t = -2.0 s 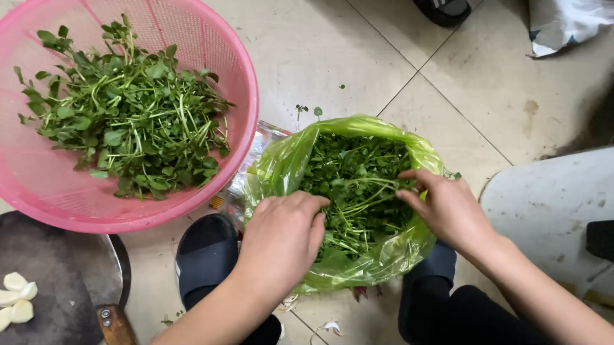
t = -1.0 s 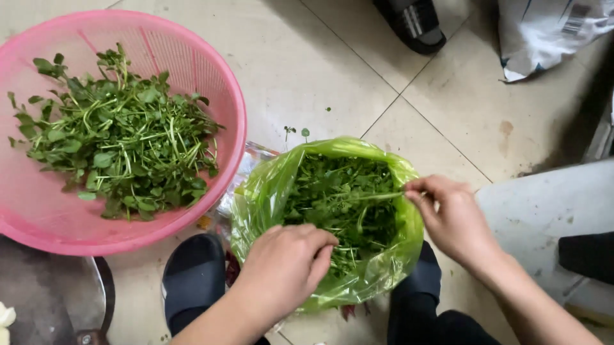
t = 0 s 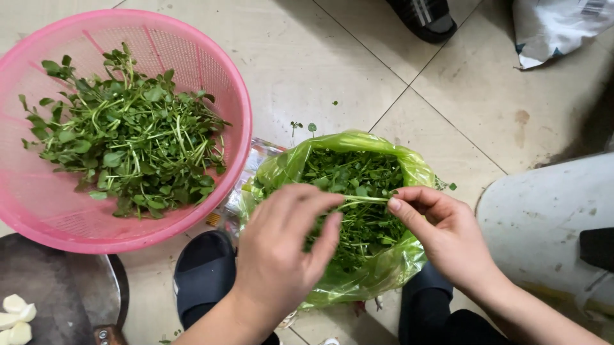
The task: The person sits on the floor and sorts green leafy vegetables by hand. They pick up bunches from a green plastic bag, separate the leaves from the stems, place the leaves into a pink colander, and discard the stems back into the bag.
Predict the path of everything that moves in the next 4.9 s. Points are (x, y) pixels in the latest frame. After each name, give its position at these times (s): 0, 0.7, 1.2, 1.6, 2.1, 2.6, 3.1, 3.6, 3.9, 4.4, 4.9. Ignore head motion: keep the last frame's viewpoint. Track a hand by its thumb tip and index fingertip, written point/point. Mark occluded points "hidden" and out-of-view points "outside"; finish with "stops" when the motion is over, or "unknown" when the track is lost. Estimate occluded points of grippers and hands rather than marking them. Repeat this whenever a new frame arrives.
bunch of long watercress stems: (360, 199) (356, 204) (348, 210) (353, 190) (350, 212) (354, 210) (350, 222) (182, 97) hidden hidden hidden
small bunch of watercress: hidden hidden hidden hidden hidden hidden hidden hidden hidden (350, 215) (350, 199)
left hand: (337, 215)/(337, 199) (321, 210)/(325, 195) (305, 188)/(311, 181) (330, 210)/(329, 194) (320, 220)/(322, 200) (291, 177)/(302, 166) (341, 218)/(347, 217) (191, 105)/(184, 76) (255, 173)/(244, 122) (329, 217)/(327, 209) (328, 220)/(335, 199)
right hand: (394, 206)/(390, 199) (394, 212)/(387, 211) (391, 214)/(384, 209) (393, 209)/(396, 211) (387, 219)/(390, 221) (391, 209)/(387, 204) (348, 229)/(342, 216) (358, 243)/(362, 240) (348, 254)/(361, 246) (354, 237)/(356, 232) (364, 234)/(369, 226)

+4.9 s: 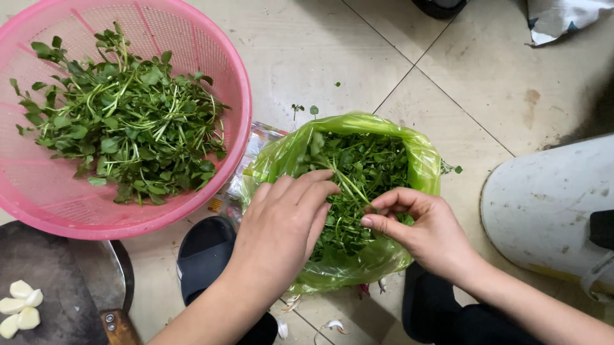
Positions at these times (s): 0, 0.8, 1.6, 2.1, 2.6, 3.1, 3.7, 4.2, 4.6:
small bunch of watercress: (349, 188) (351, 219) (353, 218) (362, 215) (324, 220) (319, 237) hidden hidden hidden
left hand: (325, 210)/(333, 189) (338, 217)/(335, 210) (336, 214)/(344, 199) (332, 210)/(341, 200) (308, 192)/(323, 194) (310, 196)/(321, 193) (158, 131)/(117, 85) (324, 238)/(319, 234) (317, 238)/(312, 239)
right hand: (364, 223)/(369, 215) (362, 231)/(363, 223) (368, 228)/(369, 228) (368, 236)/(370, 234) (340, 216)/(333, 196) (320, 251)/(346, 246) (358, 230)/(354, 225) (365, 255)/(333, 233) (375, 194)/(370, 176)

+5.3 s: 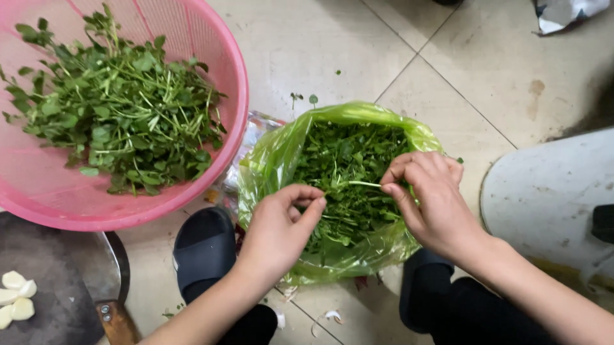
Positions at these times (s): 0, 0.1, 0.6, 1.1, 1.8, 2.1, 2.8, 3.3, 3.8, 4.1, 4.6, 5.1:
thin watercress sprig: (351, 184) (349, 189) (343, 216) hidden hidden hidden hidden hidden hidden hidden hidden hidden
leafy watercress sprig: hidden hidden hidden hidden (339, 195) (355, 179) (326, 214) hidden hidden hidden hidden hidden
small watercress sprig: hidden hidden hidden hidden hidden hidden hidden hidden hidden (347, 205) (346, 231) (211, 144)
left hand: (321, 202)/(325, 200) (319, 206)/(325, 205) (325, 203)/(329, 193) (231, 125)/(239, 107) (297, 195)/(296, 164) (334, 217)/(329, 179) (325, 189)/(336, 174) (112, 94)/(97, 106) (291, 189)/(282, 163) (298, 199)/(295, 175) (339, 203)/(329, 182) (209, 127)/(206, 110)
right hand: (385, 189)/(388, 190) (381, 195)/(385, 196) (370, 217)/(371, 210) (345, 210)/(339, 185) (352, 203)/(347, 195) (375, 184)/(373, 181) (336, 229)/(333, 180) (367, 202)/(361, 190) (348, 213)/(354, 196) (350, 213)/(352, 207) (331, 220)/(326, 224) (346, 208)/(346, 194)

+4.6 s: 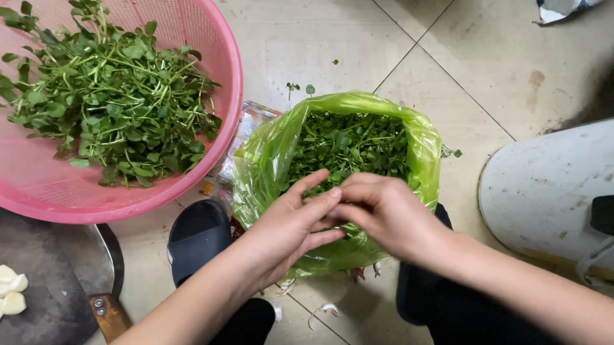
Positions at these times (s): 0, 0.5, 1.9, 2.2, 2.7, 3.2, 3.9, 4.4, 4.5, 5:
small watercress sprig: (345, 222) (205, 131) hidden hidden hidden hidden hidden hidden hidden hidden
pale-stemmed watercress sprig: hidden hidden hidden hidden hidden (337, 192) (337, 179) (343, 208) (335, 202) hidden
left hand: (339, 194)/(328, 172) (203, 113)/(200, 96) (175, 92)/(137, 71) (224, 134)/(171, 102) (289, 173)/(266, 121) (313, 195)/(314, 183) (305, 181)/(311, 180) (343, 204)/(344, 207) (337, 207)/(340, 200) (180, 122)/(140, 64)
right hand: (330, 211)/(324, 215) (345, 199)/(345, 185) (341, 210)/(339, 203) (333, 218)/(339, 199) (331, 209)/(339, 204) (360, 204)/(355, 194) (373, 193)/(366, 192) (345, 220)/(349, 214) (339, 219)/(342, 207) (348, 210)/(350, 206)

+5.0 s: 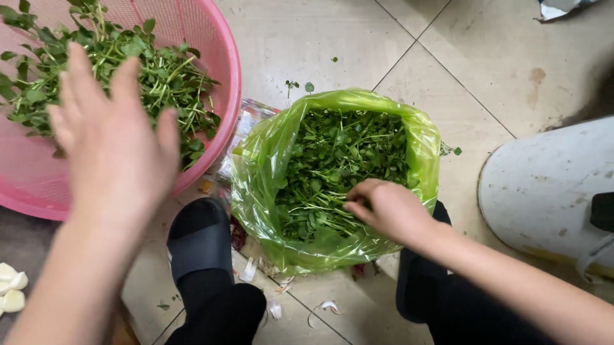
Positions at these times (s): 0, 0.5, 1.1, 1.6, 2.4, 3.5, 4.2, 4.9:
thick-stemmed watercress sprig: hidden hidden (366, 185) (351, 169) (202, 107) hidden hidden hidden
left hand: (172, 117)/(130, 58) (310, 201)/(313, 196) (329, 201)/(339, 186) (299, 170)/(310, 166) (200, 102)/(202, 87) (142, 130)/(76, 97) (290, 241)/(281, 249) (272, 243)/(287, 225)
right hand: (344, 207)/(346, 203) (359, 194)/(366, 198) (404, 163)/(406, 168) (406, 154)/(400, 157) (343, 152)/(333, 133) (370, 207)/(359, 197) (352, 224)/(361, 221) (512, 166)/(504, 177)

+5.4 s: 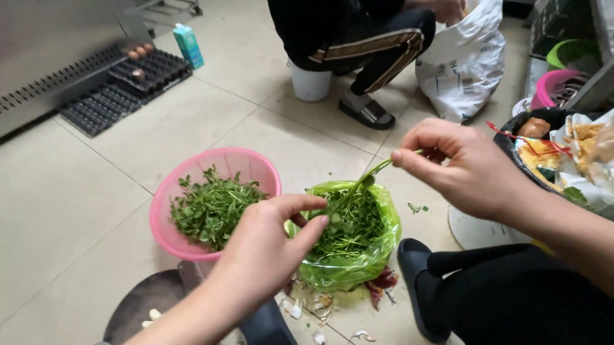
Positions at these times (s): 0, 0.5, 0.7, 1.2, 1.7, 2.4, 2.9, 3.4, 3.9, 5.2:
long watercress sprig: (363, 180) (323, 156) (302, 145) (315, 132) (312, 158) hidden hidden hidden hidden hidden
bunch of leafy watercress: hidden hidden hidden hidden hidden hidden hidden (326, 145) (317, 165) (318, 124)
left hand: (326, 219)/(328, 203) (294, 179)/(295, 164) (280, 163)/(281, 163) (261, 130)/(270, 133) (306, 156)/(311, 160) (267, 165)/(260, 153) (277, 175)/(284, 165) (309, 159)/(312, 159) (285, 181)/(290, 170) (306, 133)/(304, 128)
right hand: (395, 157)/(399, 169) (361, 154)/(377, 164) (327, 139)/(340, 149) (326, 122)/(326, 127) (313, 162)/(319, 166) (347, 218)/(336, 218) (333, 179)/(332, 181) (354, 128)/(349, 139) (343, 162)/(339, 164) (347, 117)/(343, 126)

